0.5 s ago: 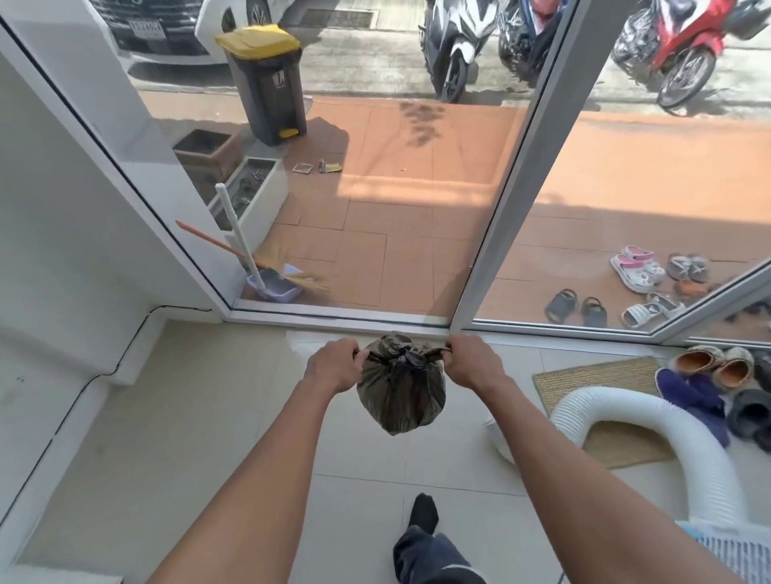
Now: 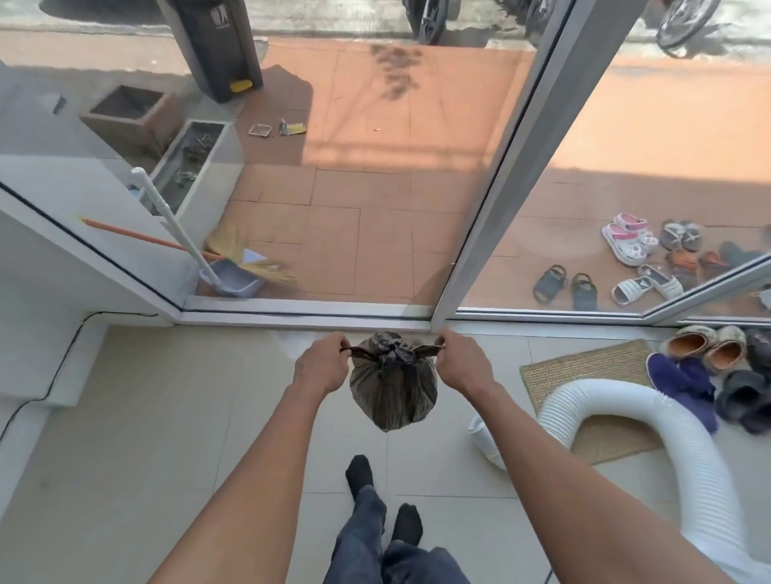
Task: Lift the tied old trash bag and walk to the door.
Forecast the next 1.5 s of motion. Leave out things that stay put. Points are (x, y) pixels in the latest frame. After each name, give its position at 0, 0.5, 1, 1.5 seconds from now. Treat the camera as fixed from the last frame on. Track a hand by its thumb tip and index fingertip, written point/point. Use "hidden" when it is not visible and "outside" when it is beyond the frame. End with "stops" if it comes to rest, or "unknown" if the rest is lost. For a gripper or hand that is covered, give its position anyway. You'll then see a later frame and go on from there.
tied dark plastic trash bag: (393, 379) (378, 328) (363, 321) (380, 344)
left hand: (344, 347)/(345, 350) (339, 327)/(341, 328) (350, 332)/(348, 334) (350, 339)/(348, 344)
right hand: (447, 349)/(441, 345) (421, 320)/(420, 325) (400, 327)/(403, 334) (402, 338)/(405, 345)

